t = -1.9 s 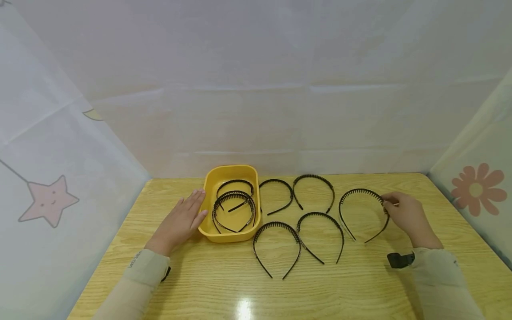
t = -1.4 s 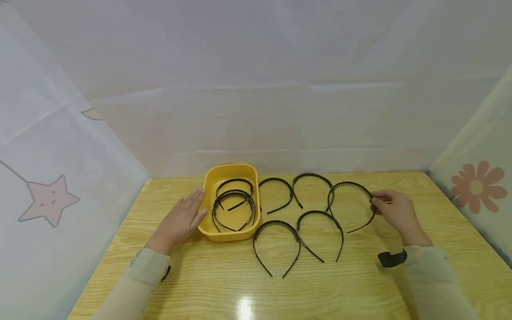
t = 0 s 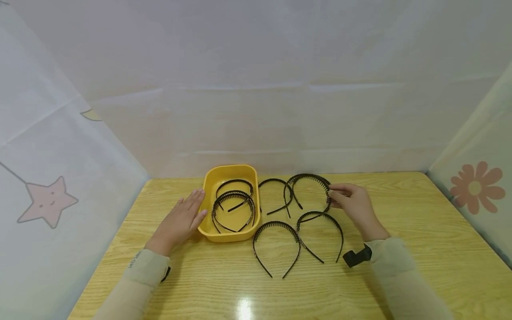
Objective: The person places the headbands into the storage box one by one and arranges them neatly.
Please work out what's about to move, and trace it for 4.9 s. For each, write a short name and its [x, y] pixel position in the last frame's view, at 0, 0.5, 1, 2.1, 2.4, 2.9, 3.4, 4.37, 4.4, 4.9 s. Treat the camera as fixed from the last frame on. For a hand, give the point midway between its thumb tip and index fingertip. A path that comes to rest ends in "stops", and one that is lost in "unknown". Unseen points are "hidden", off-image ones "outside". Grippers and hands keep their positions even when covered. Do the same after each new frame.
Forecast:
black toothed headband: [308, 197] [290, 195] [271, 195] [240, 191] [236, 192] stops
right hand: [322, 189] [306, 188] [287, 189] [254, 183] [249, 183] [245, 183] [243, 186] [291, 181] [294, 181] [320, 183]

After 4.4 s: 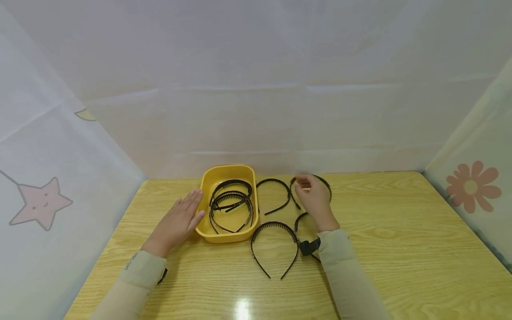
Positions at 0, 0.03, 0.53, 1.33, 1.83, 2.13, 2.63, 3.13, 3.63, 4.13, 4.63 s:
black toothed headband: [310, 192] [310, 192] [310, 192] [311, 193] [312, 193] [312, 193] [313, 192] [311, 192] [313, 192] [314, 194] [318, 185]
right hand: [289, 181] [292, 181] [318, 183] [325, 196] [325, 199] [324, 201] [327, 196] [326, 192] [328, 190] [329, 194] [333, 190]

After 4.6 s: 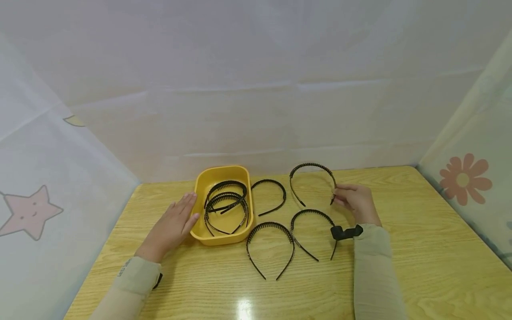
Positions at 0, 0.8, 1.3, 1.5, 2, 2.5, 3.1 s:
black toothed headband: [313, 183] [294, 170] [277, 168] [269, 170] [248, 181] [230, 192] hidden
right hand: [328, 188] [311, 178] [295, 177] [287, 178] [265, 187] [247, 197] unknown

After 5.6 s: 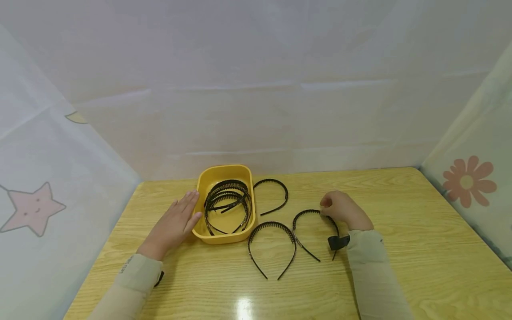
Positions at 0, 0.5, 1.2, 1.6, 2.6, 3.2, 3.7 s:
thin black toothed headband: [315, 233] [316, 232] [319, 227] [315, 220] [299, 196] [278, 191] hidden
right hand: [314, 209] [317, 214] [322, 209] [320, 204] [311, 188] [292, 186] unknown

